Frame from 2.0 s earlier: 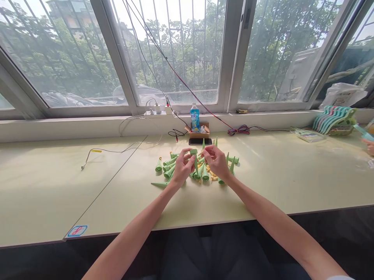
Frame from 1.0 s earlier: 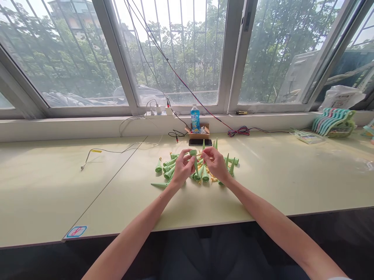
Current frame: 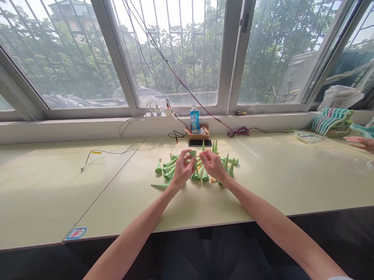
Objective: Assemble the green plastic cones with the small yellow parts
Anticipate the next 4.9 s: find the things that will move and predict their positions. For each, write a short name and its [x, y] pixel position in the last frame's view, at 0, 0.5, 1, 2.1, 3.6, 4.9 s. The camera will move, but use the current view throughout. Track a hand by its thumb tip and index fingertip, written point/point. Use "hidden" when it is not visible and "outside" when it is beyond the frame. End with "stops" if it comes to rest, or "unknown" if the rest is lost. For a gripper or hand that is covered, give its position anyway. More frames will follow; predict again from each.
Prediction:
left hand: [198, 157]/[194, 153] [199, 160]/[197, 154] [190, 153]/[191, 152] [200, 158]/[199, 160] [194, 154]/[197, 166] [198, 158]/[198, 156]
right hand: [201, 154]/[201, 159] [200, 155]/[205, 164] [203, 153]/[204, 160] [202, 153]/[207, 163] stops

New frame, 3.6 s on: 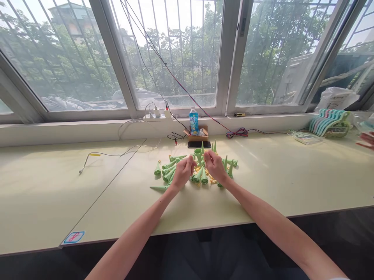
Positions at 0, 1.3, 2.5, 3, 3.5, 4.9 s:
green plastic cone: [198, 154] [198, 154] [198, 157] [194, 159] [197, 158] [196, 161]
left hand: [193, 156]/[196, 167] [197, 159]/[197, 158] [201, 162]/[198, 158] [190, 154]/[198, 170] [198, 159]/[198, 166] [194, 156]/[196, 170]

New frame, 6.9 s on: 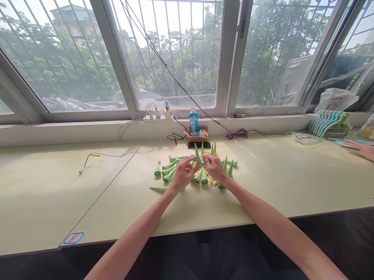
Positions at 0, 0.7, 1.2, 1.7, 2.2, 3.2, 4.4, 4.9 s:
left hand: [202, 166]/[200, 159] [195, 158]/[196, 172] [202, 165]/[197, 163] [196, 158]/[196, 164] [193, 156]/[196, 174] [193, 156]/[195, 171] [203, 166]/[198, 163] [193, 156]/[198, 171]

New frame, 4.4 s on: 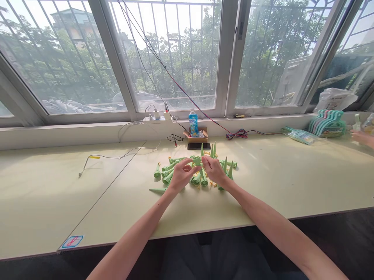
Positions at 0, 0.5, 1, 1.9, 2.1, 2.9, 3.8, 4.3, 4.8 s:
left hand: [202, 167]/[197, 164] [193, 157]/[198, 172] [194, 158]/[202, 174] [202, 165]/[200, 157] [195, 159]/[197, 167] [194, 159]/[197, 174] [200, 163]/[197, 158] [191, 156]/[200, 175] [194, 157]/[201, 176]

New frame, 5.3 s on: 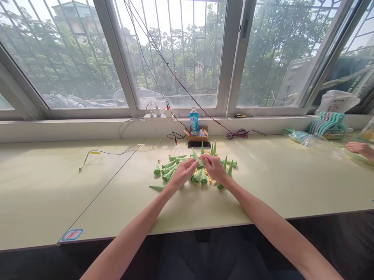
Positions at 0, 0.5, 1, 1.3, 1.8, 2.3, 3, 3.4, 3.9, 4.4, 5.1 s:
left hand: [200, 161]/[196, 172] [199, 162]/[199, 156] [196, 157]/[197, 174] [197, 159]/[194, 174] [202, 165]/[196, 168] [201, 164]/[197, 166] [198, 159]/[195, 154] [196, 163]/[195, 158] [197, 168]/[197, 165] [197, 167]/[198, 165] [196, 163]/[196, 164]
right hand: [202, 156]/[207, 165] [203, 154]/[206, 164] [201, 158]/[205, 166] [201, 157]/[207, 165] [202, 155]/[207, 165] [202, 155]/[207, 166] [206, 152]/[206, 165] [205, 153]/[205, 160] [203, 162]/[201, 164] [206, 168]/[201, 167] [207, 171]/[201, 171]

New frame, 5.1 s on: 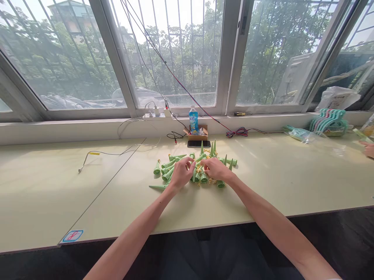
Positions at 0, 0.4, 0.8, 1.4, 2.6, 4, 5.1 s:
small yellow plastic part: hidden [202, 164] [199, 159] [197, 161] [197, 161] [198, 160] [202, 155]
left hand: [196, 162]/[195, 163] [196, 162]/[195, 164] [198, 165]/[197, 165] [198, 166]/[200, 167] [195, 164]/[197, 165] [198, 171]/[199, 164] [192, 160]/[189, 152]
right hand: [207, 171]/[201, 170] [206, 168]/[201, 167] [201, 159]/[198, 158] [199, 159]/[197, 159] [199, 159]/[199, 163] [200, 158]/[201, 163] [202, 155]/[201, 159]

